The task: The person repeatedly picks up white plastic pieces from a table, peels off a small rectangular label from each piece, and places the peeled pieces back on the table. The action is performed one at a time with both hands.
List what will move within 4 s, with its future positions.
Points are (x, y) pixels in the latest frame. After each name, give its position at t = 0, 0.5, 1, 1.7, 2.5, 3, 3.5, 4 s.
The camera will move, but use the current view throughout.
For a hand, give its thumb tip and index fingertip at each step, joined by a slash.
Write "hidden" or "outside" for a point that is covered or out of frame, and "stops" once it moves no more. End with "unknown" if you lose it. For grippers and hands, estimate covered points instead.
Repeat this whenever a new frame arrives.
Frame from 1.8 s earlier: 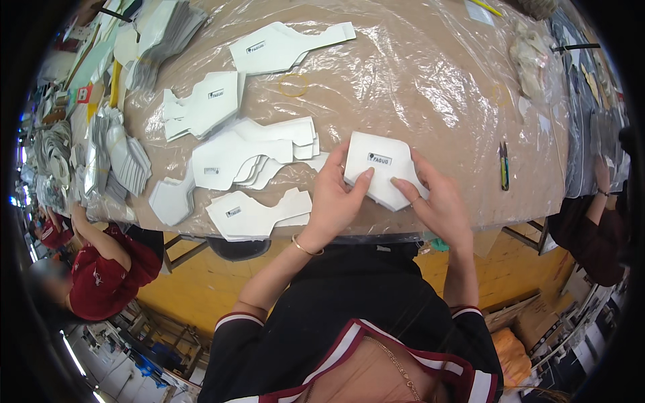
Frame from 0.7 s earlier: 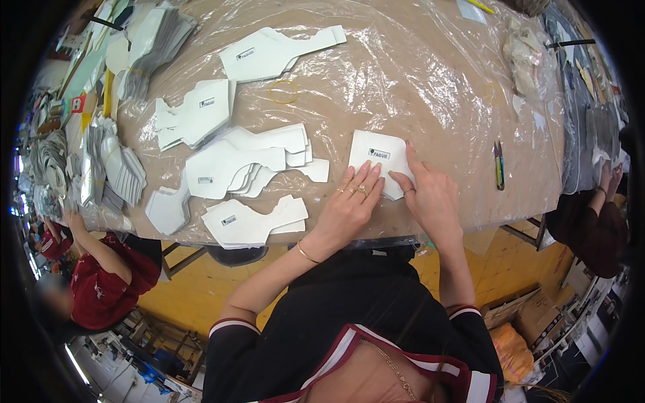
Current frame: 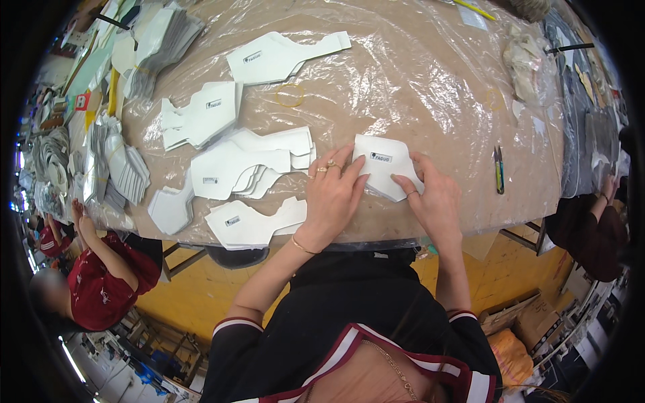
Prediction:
white fabric shoe piece with logo label and lining: (385, 165) (384, 169) (379, 178) (374, 168) (357, 132) (372, 145) (366, 148) (365, 146)
left hand: (363, 178)/(362, 159) (353, 167)/(338, 135) (341, 172)/(358, 159) (350, 164)/(355, 149) (362, 181)/(371, 151) (390, 195)/(393, 184) (388, 194)/(392, 183) (381, 200)/(388, 184)
right hand: (397, 176)/(413, 156) (400, 184)/(409, 157) (402, 195)/(413, 159) (396, 182)/(409, 152) (383, 184)/(378, 167) (410, 189)/(394, 186) (401, 193)/(397, 191) (395, 196)/(393, 189)

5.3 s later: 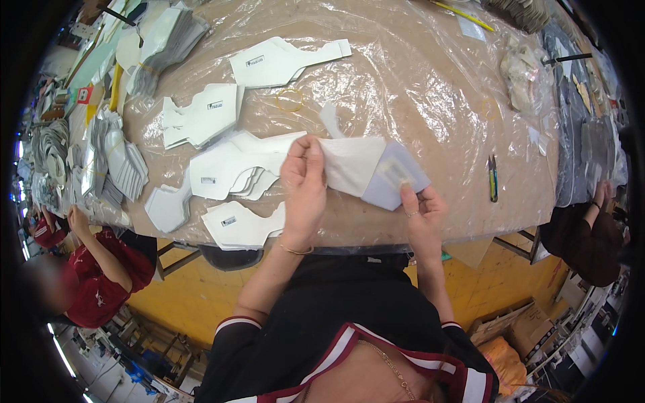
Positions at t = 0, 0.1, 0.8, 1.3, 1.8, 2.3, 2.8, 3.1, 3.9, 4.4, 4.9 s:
white fabric shoe piece with logo label and lining: (371, 171) (369, 175) (382, 153) (402, 150) (404, 140) (403, 138) (391, 136) (388, 136) (368, 148) (370, 133) (417, 141)
left hand: (317, 145)/(330, 140) (314, 142)/(323, 137) (399, 192)/(404, 180) (397, 194)/(405, 182) (396, 185)/(400, 169) (392, 171)/(396, 159) (381, 165)/(388, 160) (385, 174)/(390, 161) (297, 131)/(315, 130) (490, 271)/(493, 266) (471, 238)/(492, 226)
right hand: (402, 187)/(397, 176) (400, 193)/(394, 183) (414, 193)/(408, 181) (408, 204)/(413, 188) (405, 191)/(408, 177) (410, 183)/(409, 169) (407, 178)/(402, 165) (402, 177)/(400, 163) (407, 172)/(398, 162) (394, 159)/(384, 151) (456, 187)/(449, 173)

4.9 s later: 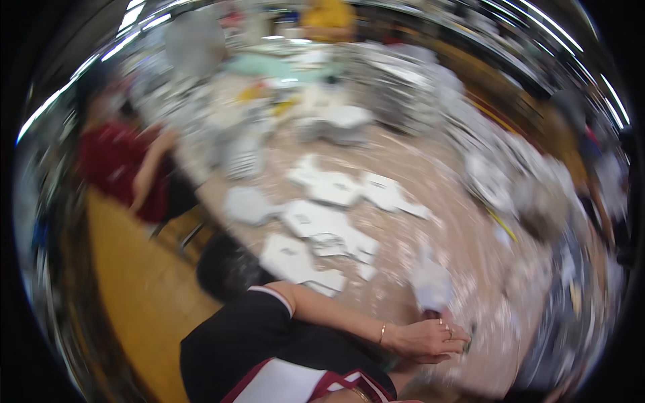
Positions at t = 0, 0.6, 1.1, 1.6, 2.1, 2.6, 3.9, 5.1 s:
white fabric shoe piece with logo label and lining: (431, 282) (419, 284) (398, 293) (394, 295) (393, 295) (407, 290) (441, 287) (397, 300)
left hand: (441, 358)/(461, 348) (406, 278)/(407, 284) (382, 293)/(386, 284) (376, 288)/(375, 284) (376, 287)/(375, 283) (387, 288)/(390, 282) (423, 303)/(434, 293) (371, 297)/(372, 300)
right hand: (443, 320)/(441, 311) (439, 305)/(450, 296) (385, 310)/(395, 303) (377, 311)/(385, 302) (377, 309)/(386, 301) (396, 303)/(404, 297) (421, 312)/(433, 296) (379, 315)/(385, 301)

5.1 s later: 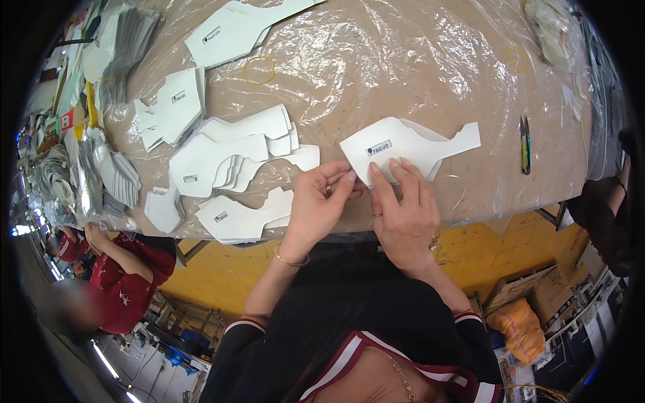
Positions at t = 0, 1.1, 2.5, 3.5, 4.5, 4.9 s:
white fabric shoe piece with logo label and lining: (393, 150) (395, 147) (402, 156) (411, 160) (414, 147) (418, 146)
left hand: (352, 172)/(360, 168) (354, 169)/(361, 162) (348, 174)/(359, 156) (349, 178)/(353, 155) (425, 182)/(407, 128) unknown
right hand: (382, 189)/(376, 167) (379, 183)/(380, 165) (391, 199)/(395, 185) (447, 153)/(444, 149) (431, 120)/(440, 125) (449, 118)/(458, 124)

